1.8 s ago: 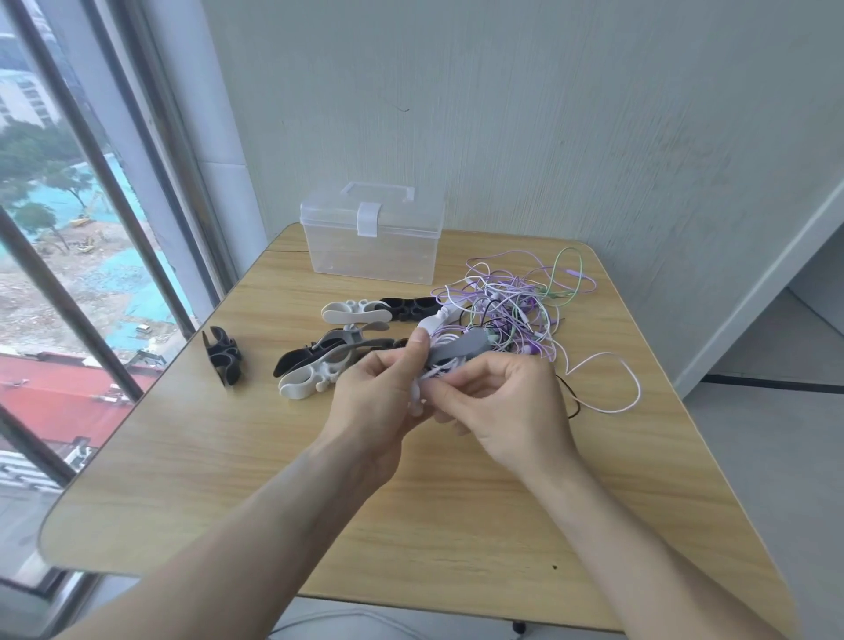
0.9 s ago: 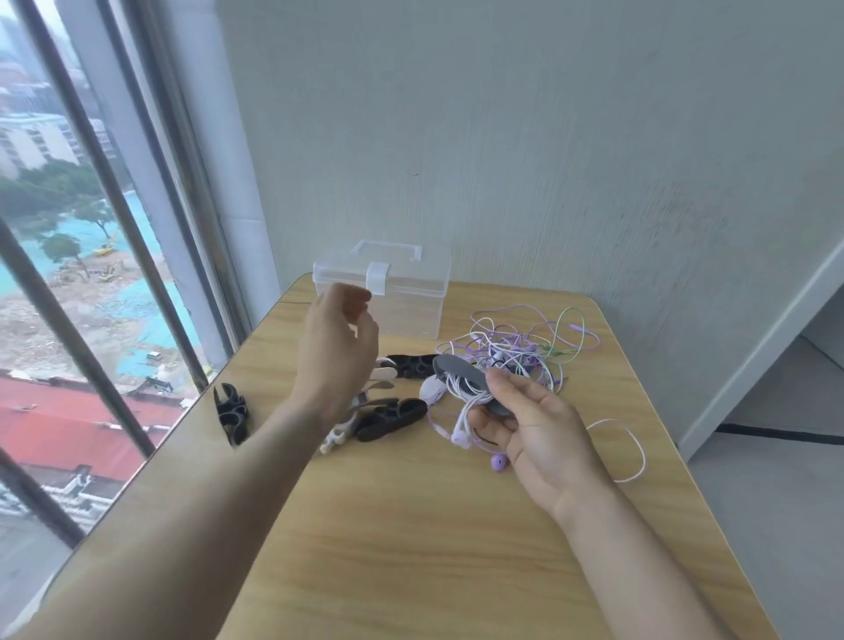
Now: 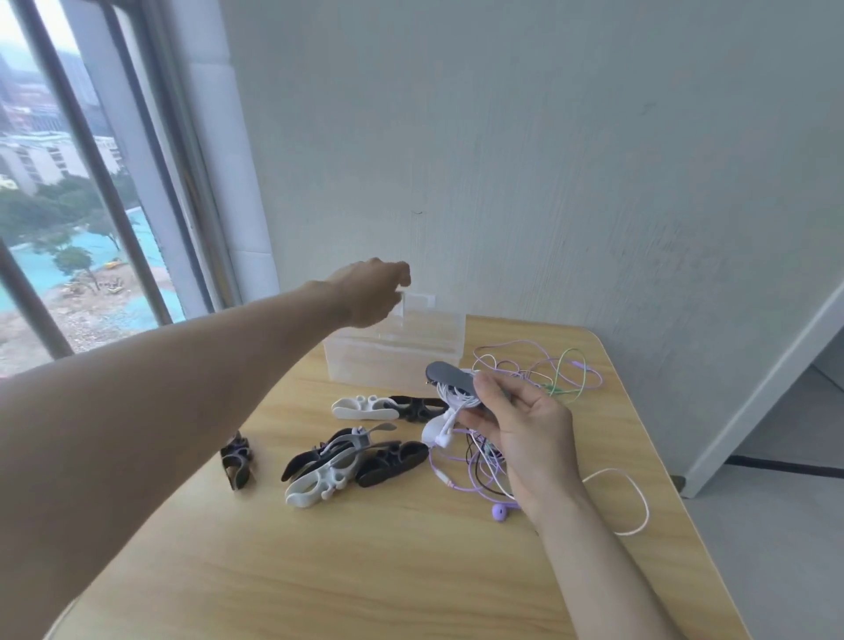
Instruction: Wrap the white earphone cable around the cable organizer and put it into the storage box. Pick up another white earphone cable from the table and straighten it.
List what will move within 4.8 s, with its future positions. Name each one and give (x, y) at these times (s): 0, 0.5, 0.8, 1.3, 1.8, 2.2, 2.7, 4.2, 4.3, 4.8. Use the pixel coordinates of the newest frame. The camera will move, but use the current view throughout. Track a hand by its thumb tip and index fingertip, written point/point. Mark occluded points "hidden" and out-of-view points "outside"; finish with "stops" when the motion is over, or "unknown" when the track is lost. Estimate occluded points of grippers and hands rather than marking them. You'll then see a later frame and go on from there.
gray cable organizer with white earphones: (454, 387) (378, 302) (347, 350) (323, 379) stops
clear plastic storage box: (394, 339) (370, 333) (357, 331) (342, 342) (367, 365) stops
white earphone cable: (609, 471) (609, 471) (609, 471) (609, 471) (609, 471) (609, 471) (609, 471) (600, 304) (611, 295) (521, 303)
left hand: (393, 287)/(403, 281) (373, 229)/(385, 236) (363, 248)/(372, 257) (377, 261)/(365, 268) (363, 355)/(353, 313) (445, 493)/(450, 459) (407, 397)/(409, 352) (494, 403)/(499, 414) (496, 392)/(505, 401) (503, 209)/(522, 230)
right hand: (478, 380)/(473, 377) (397, 295)/(394, 297) (359, 336)/(368, 335) (358, 335)/(371, 361) (488, 396)/(479, 417) (482, 511)/(505, 458) (474, 466)/(494, 421) (695, 196)/(672, 237) (664, 174)/(653, 220) (577, 341)/(596, 360)

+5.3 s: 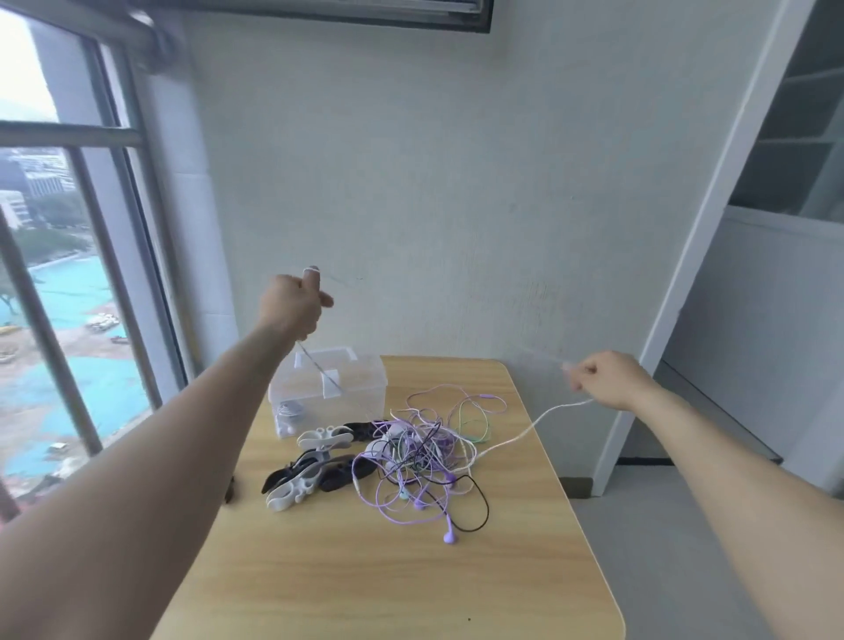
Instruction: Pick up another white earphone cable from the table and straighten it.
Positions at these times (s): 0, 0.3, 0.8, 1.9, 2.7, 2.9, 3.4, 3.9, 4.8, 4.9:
white earphone cable: (455, 330) (495, 345) (430, 332) (456, 357) (441, 358) (435, 365) (446, 385) (436, 438) (457, 408) (461, 400)
left hand: (308, 269)/(326, 305) (332, 307)/(332, 314) (450, 264)/(466, 282) (413, 415)/(420, 423) (396, 419)/(397, 427) (415, 422)/(408, 432) (415, 424)/(417, 426) (423, 442)/(431, 435) (387, 433)/(381, 442) (391, 429)/(394, 419)
right hand: (563, 365)/(585, 398) (566, 322)/(547, 344) (394, 388)/(405, 410) (478, 335)/(466, 339) (470, 321)/(450, 346) (463, 326)/(445, 352) (482, 347)/(464, 371) (424, 435)/(427, 436) (457, 383)/(453, 395) (473, 369)/(465, 386)

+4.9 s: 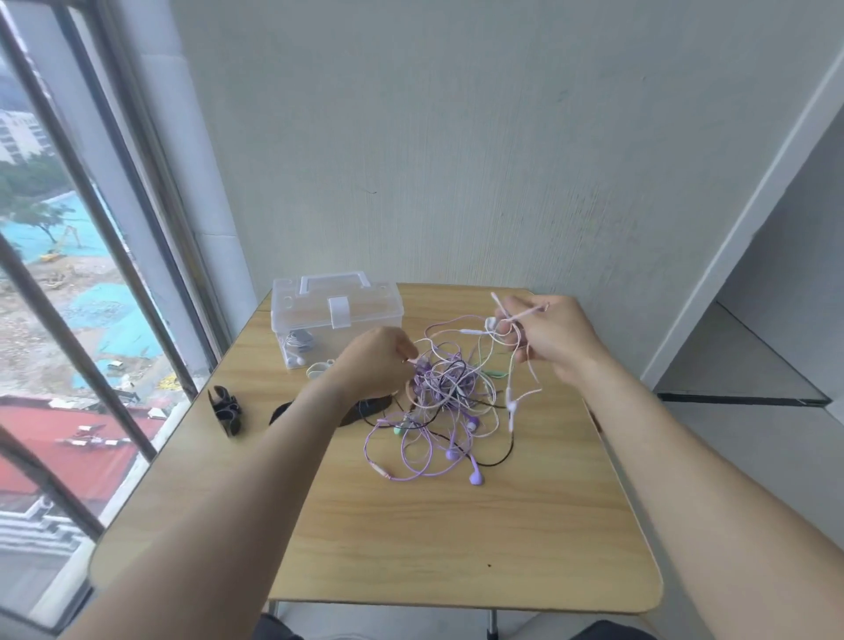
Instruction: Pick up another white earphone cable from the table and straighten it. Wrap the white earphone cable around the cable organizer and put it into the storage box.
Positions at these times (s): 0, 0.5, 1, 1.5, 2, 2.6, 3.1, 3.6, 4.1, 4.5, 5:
white earphone cable: (488, 334) (505, 247) (520, 383) (363, 448) (343, 482) (429, 430) (422, 408) (385, 407) (394, 424) (427, 444) (404, 421)
left hand: (407, 365)/(411, 354) (486, 277)/(495, 306) (350, 402)/(359, 403) (337, 408)/(322, 411) (380, 428)/(402, 432) (443, 420)/(407, 459) (403, 400)/(397, 423) (341, 362)/(358, 356) (395, 405)/(410, 401) (432, 450)/(453, 449) (409, 387)/(425, 395)
right hand: (504, 298)/(494, 319) (591, 156)/(531, 220) (580, 370)/(584, 375) (427, 402)/(417, 432) (466, 393)/(456, 404) (471, 418)/(460, 405) (466, 397)/(474, 436) (417, 440)/(447, 479) (397, 486)/(432, 522) (463, 406)/(467, 446) (406, 471)/(408, 512)

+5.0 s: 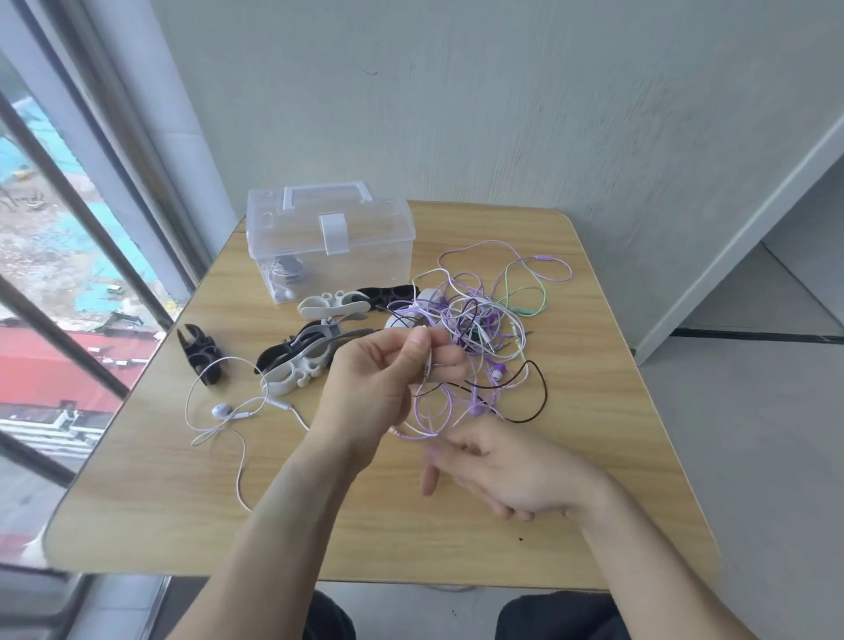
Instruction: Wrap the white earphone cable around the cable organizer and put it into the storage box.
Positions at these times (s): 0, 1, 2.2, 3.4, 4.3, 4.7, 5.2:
white earphone cable: (422, 376) (416, 377) (474, 501) (437, 484) (450, 477) (491, 512) (416, 406)
left hand: (429, 335)/(448, 344) (432, 341)/(449, 341) (488, 481)/(478, 522) (482, 499)/(462, 566) (448, 463)/(470, 469) (474, 542)/(446, 571) (306, 402)/(277, 434)
right hand: (425, 437)/(427, 484) (459, 374)/(443, 384) (511, 445)/(525, 478) (478, 518)/(494, 509) (470, 489)/(466, 516) (483, 525)/(516, 484) (579, 427)/(590, 443)

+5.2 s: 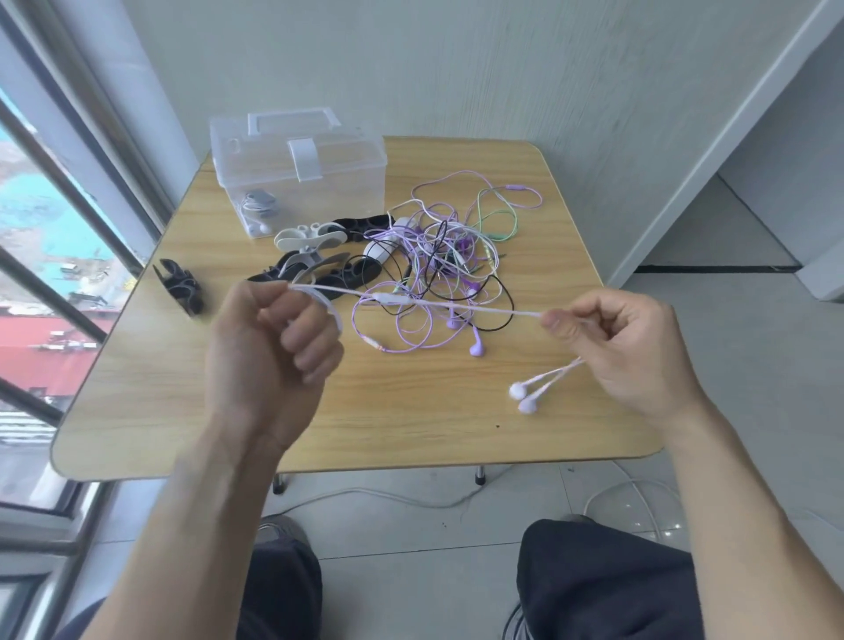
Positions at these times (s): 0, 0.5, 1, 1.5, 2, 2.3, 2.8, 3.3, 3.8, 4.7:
white earphone cable: (396, 300) (422, 379) (397, 327) (451, 398) (423, 358) (454, 395) (425, 339) (421, 349) (414, 383) (402, 372)
left hand: (292, 296)/(267, 326) (427, 361)/(433, 393) (393, 317)/(412, 289) (457, 378)/(465, 421) (436, 355)/(448, 365) (456, 387)/(470, 426) (423, 341)/(450, 315) (438, 360)/(424, 382) (420, 374)/(410, 395) (390, 349)/(394, 388)
right hand: (544, 313)/(555, 330) (462, 361)/(449, 312) (428, 377)/(425, 406) (474, 354)/(488, 368) (425, 419)/(438, 434) (464, 377)/(484, 393) (433, 388)/(419, 390) (437, 380)/(413, 380) (415, 361)/(438, 343) (387, 387)/(389, 355)

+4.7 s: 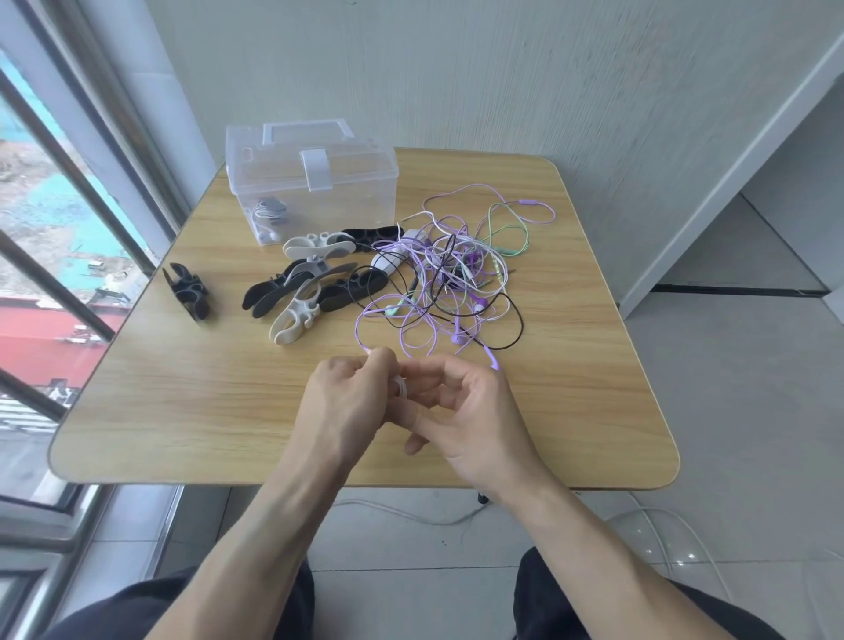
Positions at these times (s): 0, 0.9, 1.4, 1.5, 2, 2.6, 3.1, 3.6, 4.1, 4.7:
white earphone cable: (401, 388) (395, 389) (430, 397) (435, 400) (446, 402) (414, 351) (429, 355) (432, 353) (431, 344) (444, 341)
white cable organizer: (295, 314) (295, 314) (295, 314) (295, 314) (295, 314) (295, 314) (295, 314) (301, 312) (324, 348) (396, 349)
left hand: (390, 364)/(391, 405) (396, 364)/(393, 373) (429, 421)/(451, 387) (444, 420)/(458, 395) (454, 418)/(441, 425) (414, 369)/(418, 379) (372, 336)/(379, 332) (305, 319)/(294, 331) (333, 375)/(308, 357) (409, 384)/(382, 365)
right hand: (385, 404)/(389, 370) (387, 405)/(395, 391) (427, 376)/(428, 381) (429, 379)/(430, 384) (430, 406)/(428, 404) (422, 366)/(411, 356) (436, 352)/(425, 357) (444, 348)/(431, 359) (448, 336)/(427, 349) (461, 329)/(434, 337)

